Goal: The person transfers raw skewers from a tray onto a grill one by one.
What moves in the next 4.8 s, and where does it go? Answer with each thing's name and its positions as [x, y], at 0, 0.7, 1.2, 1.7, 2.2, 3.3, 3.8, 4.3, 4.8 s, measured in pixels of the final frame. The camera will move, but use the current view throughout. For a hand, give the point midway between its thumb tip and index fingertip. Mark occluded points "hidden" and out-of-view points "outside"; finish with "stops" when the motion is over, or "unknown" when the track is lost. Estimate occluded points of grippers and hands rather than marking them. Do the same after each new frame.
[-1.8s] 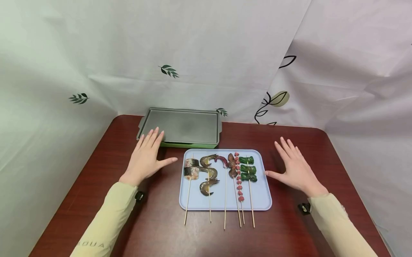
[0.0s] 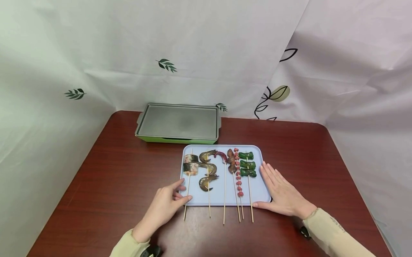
fish chunk skewer: [191, 169] [191, 170] [191, 171] [191, 167] [176, 133] [150, 120] stops
left hand: [185, 190] [185, 196] [182, 197] [179, 196] [165, 164] [138, 139] [143, 133] [170, 151] [192, 174]

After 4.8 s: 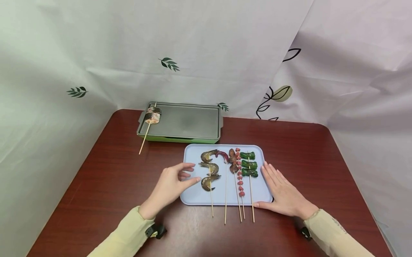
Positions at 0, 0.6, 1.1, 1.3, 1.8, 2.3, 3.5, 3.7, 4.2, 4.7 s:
shrimp skewer: [210, 178] [210, 178] [210, 178] [211, 178] [209, 178] [203, 177] [191, 153] [184, 140] [170, 125] [166, 125]
left hand: [194, 173] [211, 197] [210, 199] [210, 200] [207, 199] [200, 197] [184, 175] [176, 160] [163, 140] [160, 139]

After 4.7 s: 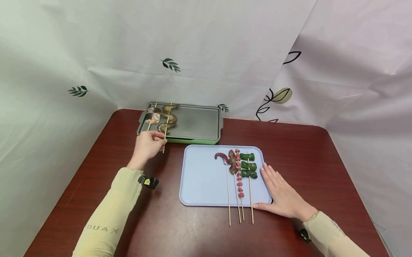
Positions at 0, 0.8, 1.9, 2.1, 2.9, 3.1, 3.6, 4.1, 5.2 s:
octopus tentacle skewer: [227, 164] [227, 164] [227, 164] [227, 164] [227, 164] [227, 164] [227, 164] [226, 163] [216, 145]
left hand: [160, 139] [157, 134] [184, 157] [190, 163] [224, 192] [226, 194] [227, 196] [223, 196] [206, 184]

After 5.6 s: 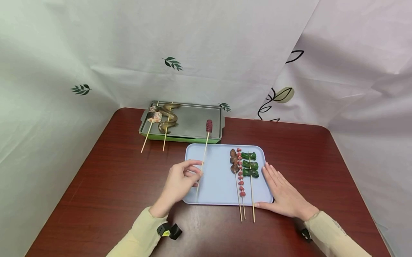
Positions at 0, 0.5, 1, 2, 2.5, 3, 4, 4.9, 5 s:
octopus tentacle skewer: [209, 133] [188, 116] [177, 114] stops
left hand: [199, 171] [181, 148] [169, 136] [170, 134] [175, 131] [191, 144] [229, 188] [237, 196] [236, 196]

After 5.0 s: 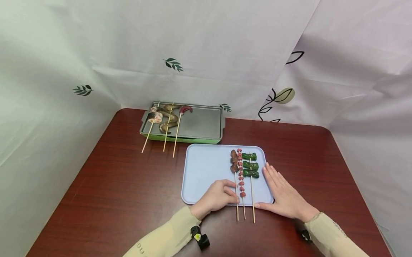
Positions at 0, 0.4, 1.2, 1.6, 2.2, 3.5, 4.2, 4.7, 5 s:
brown meat skewer: [234, 169] [233, 169] [233, 161] [223, 145] [199, 120] [194, 121] stops
left hand: [236, 197] [235, 197] [226, 190] [213, 175] [193, 144] [187, 133] [209, 161] [224, 190] [233, 203]

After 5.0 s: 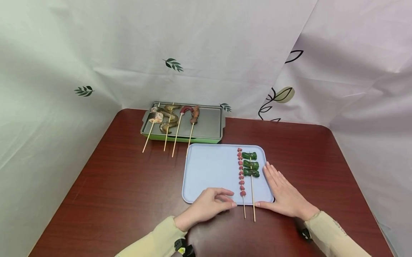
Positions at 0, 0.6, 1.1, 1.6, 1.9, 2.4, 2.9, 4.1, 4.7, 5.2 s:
small red sausage skewer: [241, 181] [242, 181] [241, 180] [239, 177] [239, 173] [221, 141] [203, 127] [199, 130] stops
left hand: [233, 202] [244, 207] [243, 205] [238, 203] [232, 199] [215, 165] [198, 148] [193, 149] [200, 148] [225, 170]

